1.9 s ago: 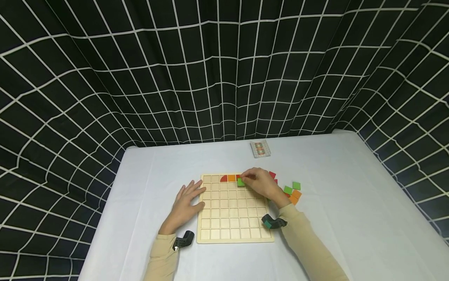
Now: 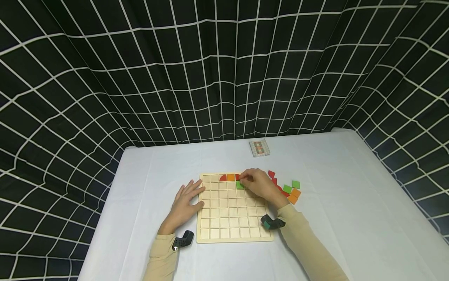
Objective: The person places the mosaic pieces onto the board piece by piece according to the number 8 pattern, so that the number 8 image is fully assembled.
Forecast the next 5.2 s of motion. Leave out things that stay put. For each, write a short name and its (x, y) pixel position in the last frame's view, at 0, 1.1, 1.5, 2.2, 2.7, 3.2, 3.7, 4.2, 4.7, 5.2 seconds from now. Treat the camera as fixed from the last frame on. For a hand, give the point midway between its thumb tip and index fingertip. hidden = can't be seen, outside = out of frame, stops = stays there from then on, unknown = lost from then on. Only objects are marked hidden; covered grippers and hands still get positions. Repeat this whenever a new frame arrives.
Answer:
green square tile: (296, 184) (296, 184) (296, 184) (296, 184) (296, 184) (296, 184) (294, 181) (282, 172) (263, 162) (245, 161)
right hand: (244, 181) (276, 168) (288, 168) (300, 173) (299, 179) (299, 184) (299, 180) (288, 170) (271, 162) (254, 159)

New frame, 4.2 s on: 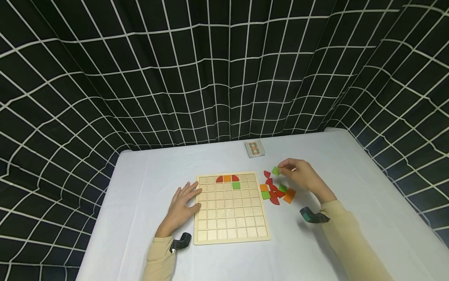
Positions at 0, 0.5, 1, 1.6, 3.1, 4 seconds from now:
green square tile: (276, 171) (258, 162) (241, 162) (228, 167) (219, 185) (218, 187)
right hand: (283, 170) (266, 162) (249, 159) (235, 164) (224, 182) (223, 180)

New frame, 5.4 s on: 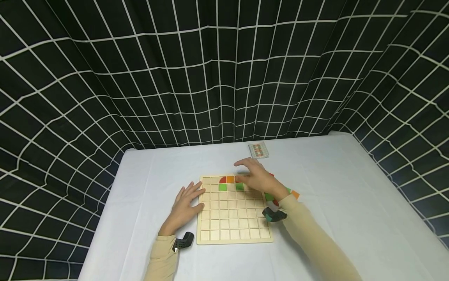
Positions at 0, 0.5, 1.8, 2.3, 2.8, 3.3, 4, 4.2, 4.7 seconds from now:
red quarter-circle tile: (271, 176) (271, 176) (271, 176) (271, 176) (271, 176) (270, 176) (272, 172) (267, 171) (257, 174)
right hand: (240, 172) (250, 169) (284, 177) (284, 180) (276, 176) (273, 176) (275, 173) (272, 171) (263, 174)

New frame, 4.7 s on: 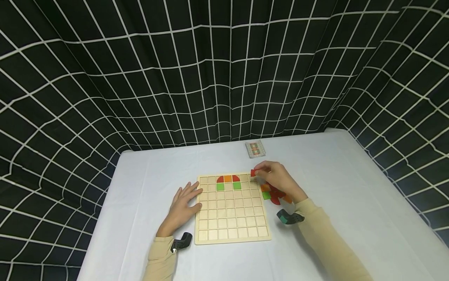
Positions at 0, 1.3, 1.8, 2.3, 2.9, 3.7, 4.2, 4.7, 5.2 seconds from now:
red quarter-circle tile: (254, 173) (239, 192) stops
right hand: (260, 172) (245, 190) (243, 192) (243, 192) (243, 191) (247, 181) (262, 173) (268, 180) (268, 185)

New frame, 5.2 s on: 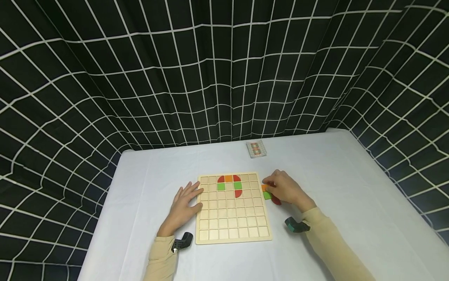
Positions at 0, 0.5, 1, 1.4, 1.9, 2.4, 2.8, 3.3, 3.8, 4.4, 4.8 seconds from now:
orange square tile: (265, 187) (266, 188) (263, 183) (253, 178) (238, 178) (232, 185) (230, 190) (230, 194) stops
right hand: (268, 185) (269, 188) (269, 182) (259, 177) (243, 176) (236, 183) (235, 188) (234, 192) (233, 193) (232, 187) (233, 184)

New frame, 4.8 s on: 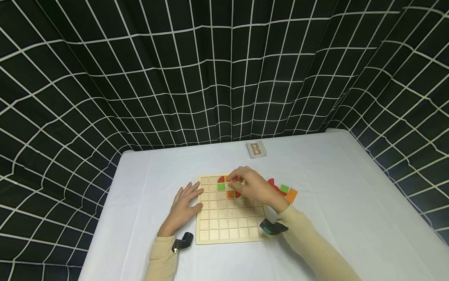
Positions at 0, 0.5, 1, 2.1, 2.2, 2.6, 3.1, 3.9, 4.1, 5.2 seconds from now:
red quarter-circle tile: (272, 182) (272, 182) (272, 182) (272, 182) (271, 182) (271, 181) (274, 184) (268, 175) (265, 172) (236, 178)
right hand: (233, 184) (247, 182) (267, 176) (273, 182) (273, 182) (275, 184) (277, 185) (269, 175) (266, 172) (238, 178)

